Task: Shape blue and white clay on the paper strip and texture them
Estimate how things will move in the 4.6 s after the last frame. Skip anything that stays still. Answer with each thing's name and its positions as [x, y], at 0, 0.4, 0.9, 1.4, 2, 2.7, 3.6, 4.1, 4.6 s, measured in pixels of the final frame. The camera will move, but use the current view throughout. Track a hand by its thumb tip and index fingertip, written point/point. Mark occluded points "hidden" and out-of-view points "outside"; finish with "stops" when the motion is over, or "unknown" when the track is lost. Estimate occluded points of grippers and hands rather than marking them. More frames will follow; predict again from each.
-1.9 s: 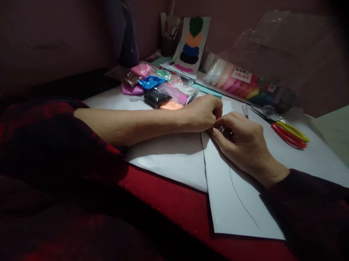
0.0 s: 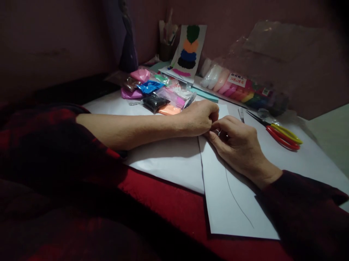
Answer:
small white clay lump: [218, 133] [209, 129] [220, 122] [212, 129] [220, 125] stops
left hand: [207, 123]/[214, 126] [205, 120]/[214, 123] [205, 119]/[214, 120] [203, 118]/[212, 117] [203, 118]/[212, 117] [214, 132]/[213, 125] [197, 127]/[208, 138] [203, 130]/[212, 139] [200, 130]/[209, 140]
right hand: [207, 132]/[209, 135] [211, 128]/[212, 130] [222, 113]/[220, 123] [213, 127]/[213, 131] [218, 123]/[219, 125] [223, 118]/[224, 122] stops

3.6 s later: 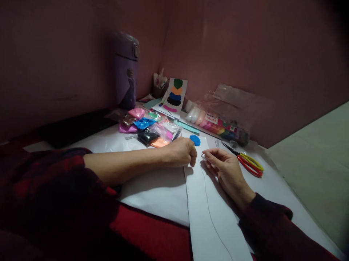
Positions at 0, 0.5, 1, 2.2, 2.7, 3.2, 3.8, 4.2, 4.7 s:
small white clay lump: [203, 155] [203, 155] [203, 156] [203, 156] [202, 156] [201, 157] [195, 162] [195, 162] [192, 165]
left hand: [184, 159]/[194, 168] [189, 161]/[197, 169] [187, 161]/[195, 171] [187, 161]/[195, 171] [186, 160]/[193, 171] [185, 160]/[190, 169] [193, 146]/[192, 149] [194, 145]/[192, 148] [195, 144]/[192, 148]
right hand: [203, 152]/[205, 155] [204, 152]/[204, 155] [203, 152]/[205, 156] [203, 153]/[204, 156] [203, 153]/[204, 156] [201, 153]/[202, 157] [197, 163]/[195, 162] [196, 162]/[195, 161] [193, 166]/[192, 166]

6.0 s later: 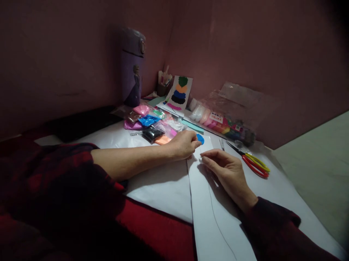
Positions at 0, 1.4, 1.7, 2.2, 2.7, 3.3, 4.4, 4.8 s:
small white clay lump: [201, 158] [197, 163] [201, 159] [194, 164] stops

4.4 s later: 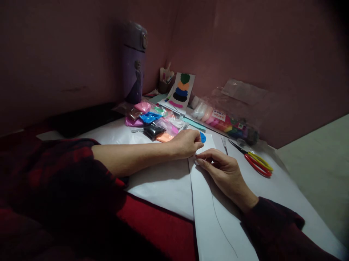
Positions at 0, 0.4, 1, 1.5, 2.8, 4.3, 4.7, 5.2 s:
left hand: [201, 145]/[199, 148] [201, 146]/[199, 149] [201, 146]/[199, 149] [200, 145]/[199, 150] [201, 148]/[200, 151] [206, 135]/[200, 142] [207, 140]/[203, 144] [204, 141]/[201, 142]

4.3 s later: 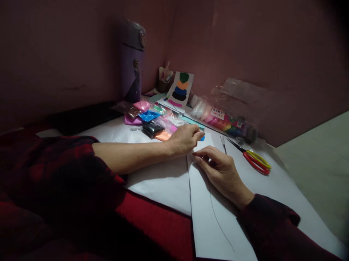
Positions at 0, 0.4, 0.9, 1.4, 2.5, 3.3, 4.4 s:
left hand: [204, 133]/[199, 140] [205, 138]/[201, 142] [203, 139]/[199, 140] [204, 140]/[197, 141] [209, 144]/[202, 147] [212, 148]/[204, 148] [214, 149]/[205, 149]

